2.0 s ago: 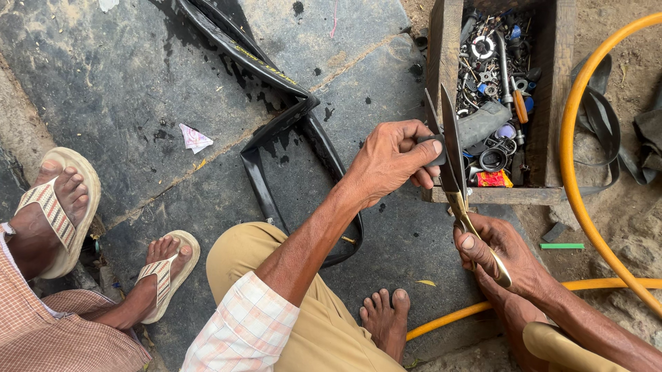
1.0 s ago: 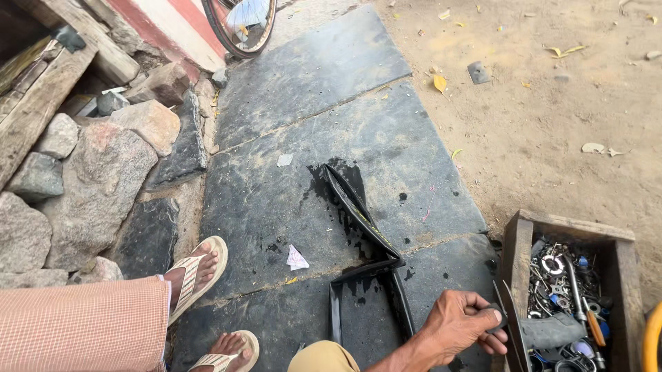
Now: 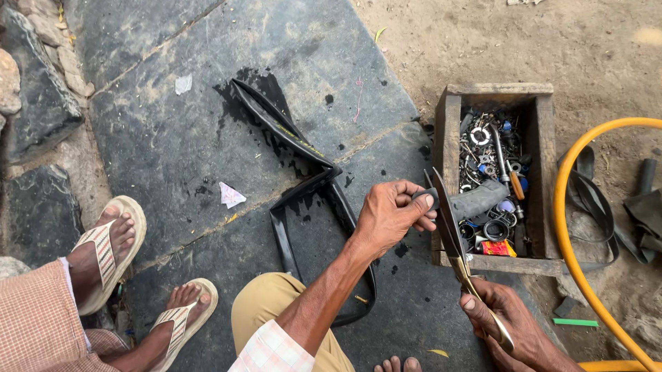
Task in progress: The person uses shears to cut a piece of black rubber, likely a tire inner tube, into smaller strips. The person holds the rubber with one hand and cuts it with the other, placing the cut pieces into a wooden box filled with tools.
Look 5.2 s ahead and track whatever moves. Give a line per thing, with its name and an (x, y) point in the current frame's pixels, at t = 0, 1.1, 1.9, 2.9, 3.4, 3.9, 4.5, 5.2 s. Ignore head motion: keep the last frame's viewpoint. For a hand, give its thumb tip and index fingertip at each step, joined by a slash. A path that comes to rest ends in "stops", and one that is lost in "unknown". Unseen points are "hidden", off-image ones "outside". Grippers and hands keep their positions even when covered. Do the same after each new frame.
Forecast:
small black rubber patch: (428, 198) (415, 191) (419, 190) (428, 196) (429, 198) (428, 198) (429, 199) (434, 205)
left hand: (427, 198)/(428, 199) (420, 192)/(422, 196) (418, 189)/(419, 186) (430, 195)/(429, 196) (432, 198)/(429, 200) (431, 197)/(429, 200) (425, 190)/(429, 197) (431, 197)/(430, 204)
right hand: (463, 296)/(471, 318) (463, 297)/(473, 313) (464, 296)/(470, 312) (456, 293)/(463, 307) (456, 290)/(462, 307) (459, 292)/(468, 311) stops

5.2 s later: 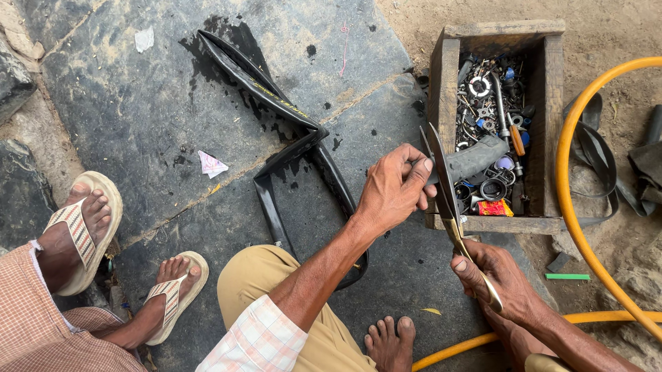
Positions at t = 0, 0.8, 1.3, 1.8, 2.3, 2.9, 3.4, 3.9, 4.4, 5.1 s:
brass-handled shears: (451, 216) (491, 214) (496, 217) (492, 218) (506, 210) (474, 222) (465, 223) (466, 222) (486, 205) (495, 205)
small black rubber patch: (430, 170) hidden hidden (437, 188) (453, 182) (438, 177) (437, 174) (437, 176) (445, 173) (444, 171)
left hand: (428, 161)/(427, 169) (449, 181)/(450, 179) (450, 198)/(456, 196) (462, 196)/(460, 188) (454, 180)/(460, 174) (446, 174)/(448, 175) (438, 173)/(437, 175) (439, 175)/(438, 176) (445, 173)/(444, 174) (440, 171)/(443, 170)
right hand: (454, 260)/(463, 276) (486, 258)/(527, 234) (480, 265)/(519, 234) (479, 265)/(522, 251) (488, 261)/(535, 254) (493, 275)/(495, 284) (483, 276)/(486, 285) (476, 270)/(480, 280) (485, 254)/(487, 265) (508, 249)/(505, 271)

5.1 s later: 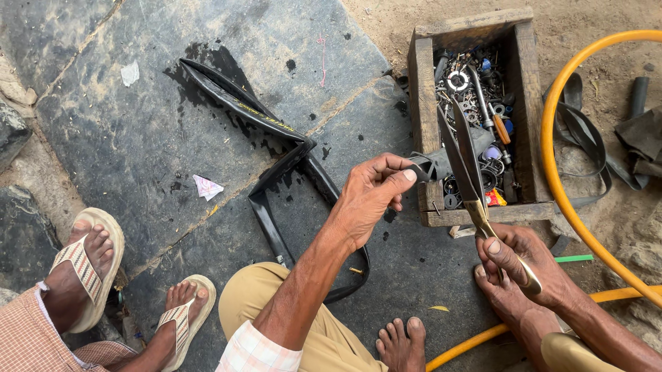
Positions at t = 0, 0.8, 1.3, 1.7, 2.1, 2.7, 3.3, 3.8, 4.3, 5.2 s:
brass-handled shears: (474, 200) (447, 219) (446, 221) (445, 221) (455, 208) (446, 218) (446, 218) (450, 217) (448, 221) (472, 199)
small black rubber patch: (416, 175) (411, 178) (408, 180) (403, 181) (407, 174) (399, 167) (407, 168) (417, 183) (414, 191) (397, 174)
left hand: (411, 175)/(416, 173) (410, 175)/(409, 177) (409, 179)/(407, 178) (405, 179)/(406, 178) (408, 175)/(410, 173) (399, 167)/(405, 163) (408, 170)/(410, 168) (414, 176)/(419, 181) (413, 184)/(413, 189) (392, 161)/(399, 172)
right hand: (490, 243)/(492, 265) (465, 269)/(474, 277) (460, 264)/(469, 276) (456, 267)/(471, 277) (466, 253)/(475, 267) (464, 264)/(469, 276) (463, 265)/(466, 277) (470, 266)/(475, 276) (465, 272)/(476, 278) (485, 244)/(486, 263)

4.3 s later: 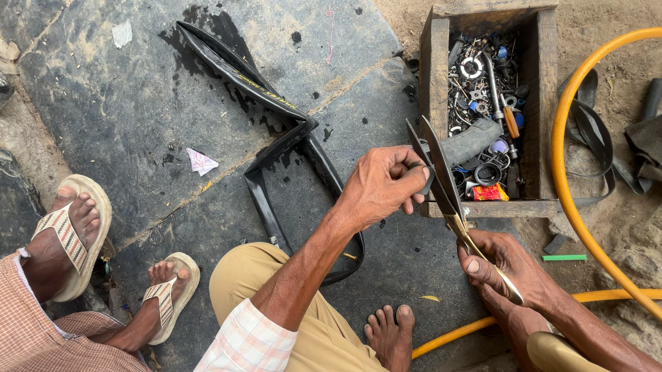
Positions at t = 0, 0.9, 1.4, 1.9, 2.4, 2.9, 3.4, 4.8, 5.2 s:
brass-handled shears: (453, 213) (479, 192) (503, 187) (515, 179) (521, 181) (521, 183) (463, 210) (477, 197) (477, 195)
small black rubber patch: (424, 180) (409, 161) (362, 166) (363, 164) stops
grey inner tube scrap: (469, 142) (469, 142) (469, 142) (469, 142) (474, 151) (472, 156) (399, 98) (465, 108) (463, 111)
left hand: (423, 173)/(422, 178) (403, 147)/(409, 159) (359, 161)/(358, 158) (417, 133)/(409, 119) (433, 172)/(440, 158) (440, 184)/(445, 159) (397, 116)/(401, 117) (438, 151)/(440, 139) (444, 153)/(442, 145)
right hand: (467, 266)/(475, 272) (488, 239)/(486, 258) (508, 234)/(501, 251) (509, 225)/(501, 243) (511, 225)/(506, 243) (511, 227)/(507, 245) (472, 263)/(481, 271) (485, 240)/(484, 260) (480, 237)/(482, 258)

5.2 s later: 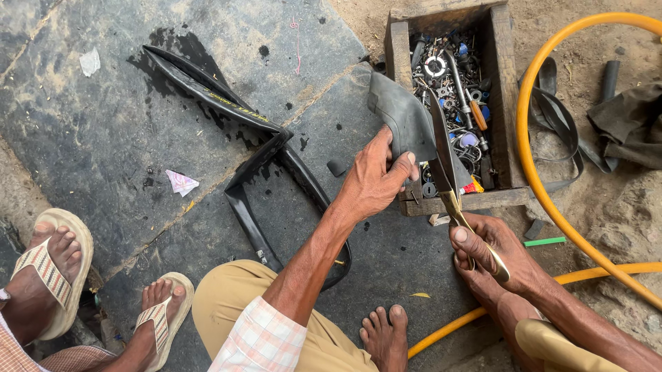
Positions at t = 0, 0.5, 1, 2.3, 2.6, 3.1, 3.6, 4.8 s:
brass-handled shears: (449, 190) (449, 192) (437, 203) (453, 185) (441, 193) (441, 192) (442, 196) (438, 202)
grey inner tube scrap: (404, 118) (405, 93) (382, 122) (420, 113) (408, 123) (406, 125) (402, 125) (393, 125)
left hand: (411, 154)/(409, 146) (397, 138)/(395, 148) (377, 118)/(384, 119) (423, 149)/(419, 153) (405, 131)/(402, 136) (409, 139)/(409, 143) (408, 136)/(409, 146) (391, 133)/(391, 136)
right hand: (455, 232)/(460, 251) (451, 234)/(463, 255) (452, 252)/(462, 263) (447, 229)/(456, 242) (441, 240)/(463, 251) (446, 235)/(449, 250) (441, 237)/(444, 247) (446, 251)/(462, 262)

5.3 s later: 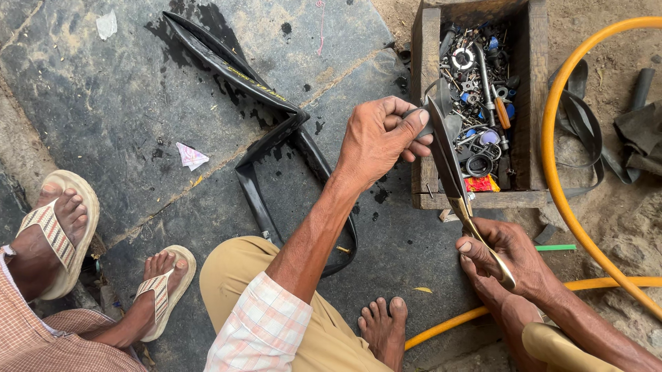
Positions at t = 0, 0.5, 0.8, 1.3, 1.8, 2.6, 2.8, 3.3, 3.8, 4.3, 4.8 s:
brass-handled shears: (457, 195) (456, 196) (459, 193) (459, 193) (469, 189) (461, 190) (461, 188) (461, 189) (455, 192) stops
grey inner tube scrap: (441, 112) (445, 117) (449, 108) (442, 112) (479, 76) stops
small black rubber patch: hidden hidden hidden (425, 127) (421, 119) (438, 132) (439, 135) (439, 134) (426, 138) (421, 125) (427, 131)
left hand: (420, 115)/(419, 119) (426, 124)/(427, 128) (433, 130)/(433, 136) (423, 119)/(421, 122) (418, 119)/(422, 109) (434, 132)/(435, 124) (439, 134)/(438, 127) (437, 129)/(435, 126) (428, 129)/(426, 132) (419, 117)/(418, 121) (427, 125)/(424, 129)
right hand: (459, 243)/(472, 259) (463, 245)/(471, 261) (461, 238)/(470, 257) (460, 239)/(473, 254) (475, 237)/(478, 251) (459, 238)/(467, 249) (461, 235)/(467, 248) (462, 235)/(471, 254) (461, 239)/(468, 254) (463, 246)/(470, 259) (458, 241)/(464, 255)

